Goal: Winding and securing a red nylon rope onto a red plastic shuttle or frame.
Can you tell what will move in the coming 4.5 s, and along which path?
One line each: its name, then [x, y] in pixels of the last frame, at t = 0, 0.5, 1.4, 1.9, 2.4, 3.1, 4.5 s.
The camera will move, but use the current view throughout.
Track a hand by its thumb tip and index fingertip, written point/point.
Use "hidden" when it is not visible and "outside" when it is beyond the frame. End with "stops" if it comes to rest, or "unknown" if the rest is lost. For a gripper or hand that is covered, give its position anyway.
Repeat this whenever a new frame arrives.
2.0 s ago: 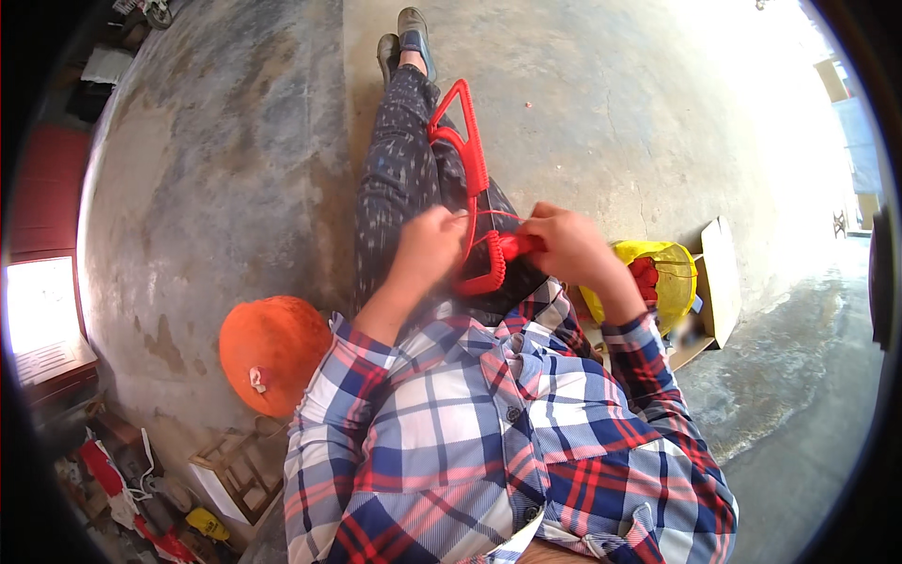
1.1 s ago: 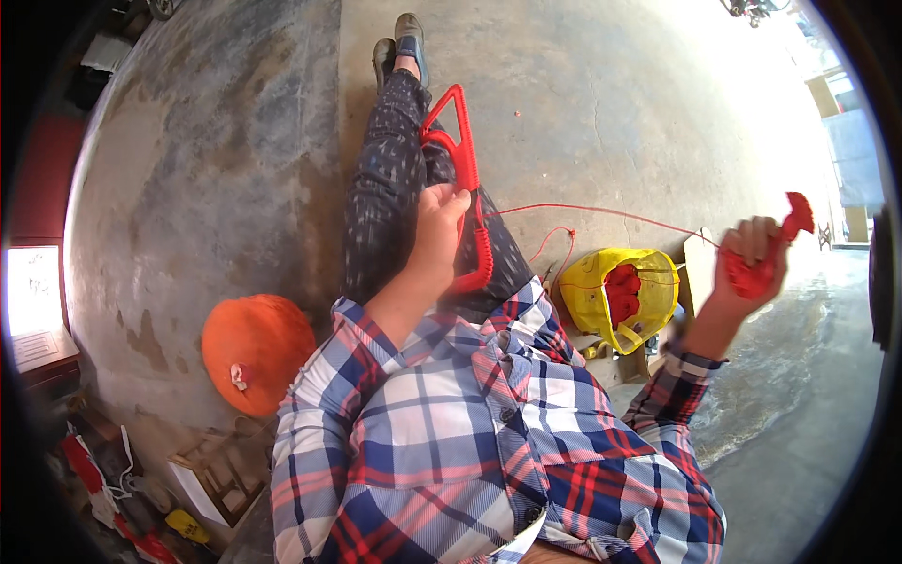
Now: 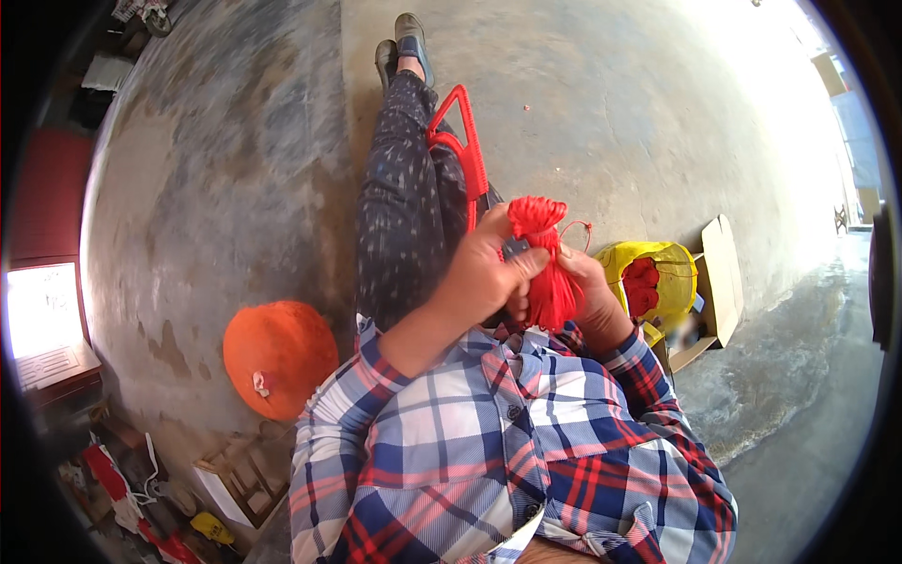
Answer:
red nylon rope bundle: [545, 264] [471, 240] [539, 245] [604, 266] [509, 236] [709, 210] [429, 185]
left hand: [541, 245]/[544, 213] [468, 252]/[478, 230] [492, 231]/[500, 203] [496, 229]/[483, 180] [481, 221]/[472, 233] [482, 199]/[480, 199] [418, 203]/[426, 170]
right hand: [562, 234]/[522, 247] [498, 254]/[492, 234] [521, 246]/[515, 232] [614, 255]/[601, 241] [502, 248]/[493, 226] [732, 181]/[722, 180] [593, 198]/[560, 190]

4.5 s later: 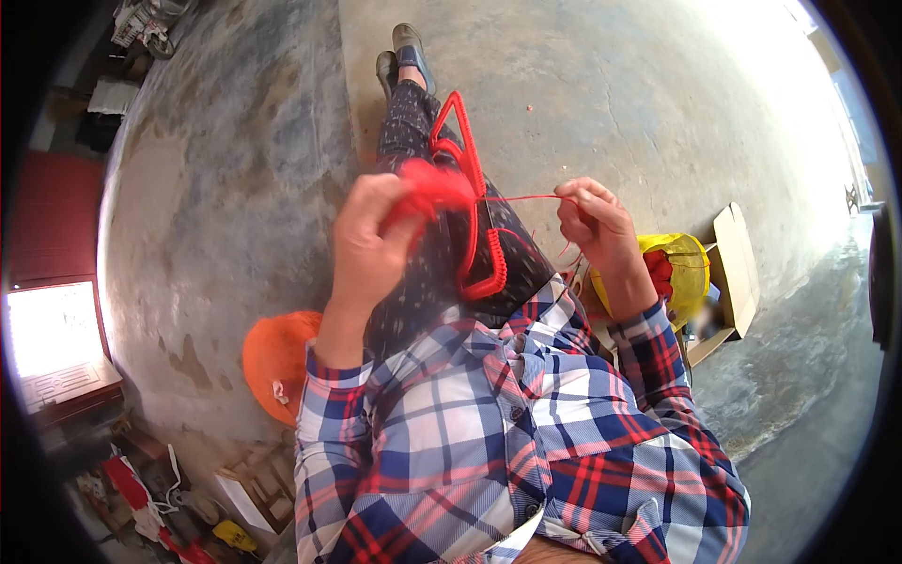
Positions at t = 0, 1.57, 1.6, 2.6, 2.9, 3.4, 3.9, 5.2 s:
red nylon rope bundle: [423, 192] [531, 208] [532, 208] [524, 237] [522, 221] [510, 202] [705, 198] [516, 246]
left hand: [414, 210]/[418, 178] [514, 220]/[518, 200] [518, 221]/[524, 199] [505, 243]/[523, 222] [503, 233]/[514, 210] [506, 217]/[501, 185] [474, 223]/[481, 195] [484, 226]/[474, 236]
right hand: [588, 192]/[555, 187] [593, 195]/[583, 186] [591, 197]/[581, 188] [549, 243]/[539, 239] [593, 210]/[595, 210] [543, 225]/[538, 206] [740, 170]/[722, 164] [518, 252]/[507, 234]

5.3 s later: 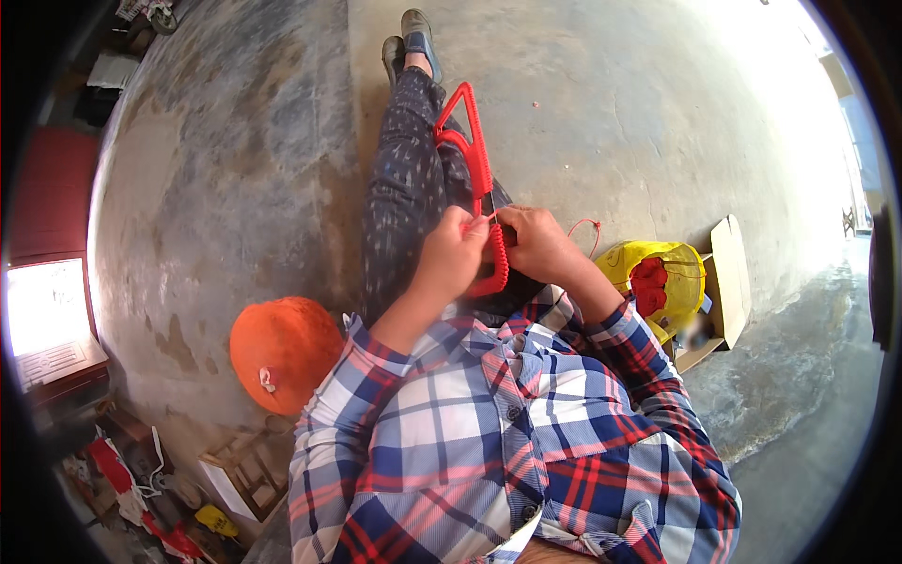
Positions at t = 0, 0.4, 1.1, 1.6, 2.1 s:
red nylon rope bundle: [512, 241] [484, 223] [480, 220] [497, 205] [721, 200]
left hand: [481, 222]/[474, 231] [472, 182]/[475, 194] [460, 173]/[467, 192] [420, 175]/[430, 188] [475, 200]/[478, 186]
right hand: [499, 250]/[492, 227] [535, 207]/[537, 187] [540, 209]/[533, 190] [511, 216]/[515, 173] [742, 169]/[720, 160]

